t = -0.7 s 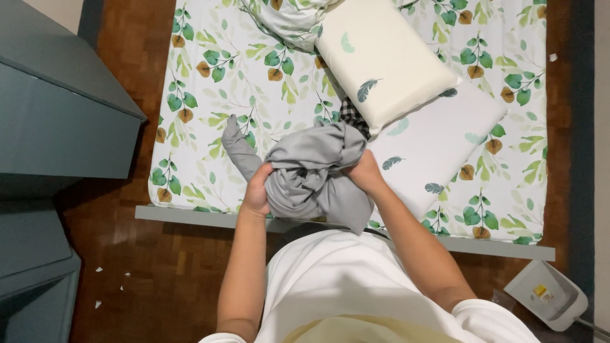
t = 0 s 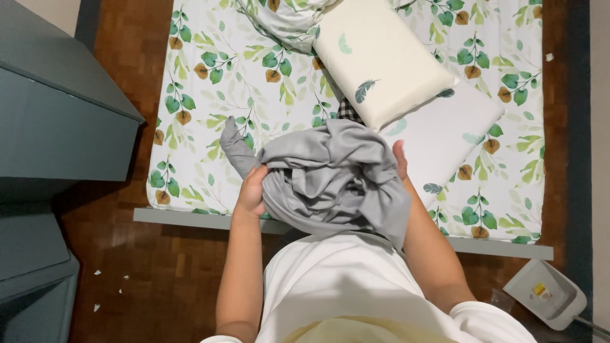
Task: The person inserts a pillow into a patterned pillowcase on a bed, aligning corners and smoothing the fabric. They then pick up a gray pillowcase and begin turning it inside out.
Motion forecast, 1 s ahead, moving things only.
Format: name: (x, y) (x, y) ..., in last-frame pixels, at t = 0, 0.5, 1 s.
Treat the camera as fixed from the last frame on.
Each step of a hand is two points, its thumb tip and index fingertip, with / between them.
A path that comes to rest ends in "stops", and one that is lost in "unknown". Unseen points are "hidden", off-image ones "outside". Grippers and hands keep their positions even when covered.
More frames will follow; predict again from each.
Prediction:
gray pillowcase: (332, 179) (310, 171) (268, 158)
left hand: (268, 166)/(275, 157) (257, 169)/(257, 159) (281, 183)/(291, 164)
right hand: (361, 148)/(362, 138) (388, 131)/(394, 142) (339, 141)/(339, 138)

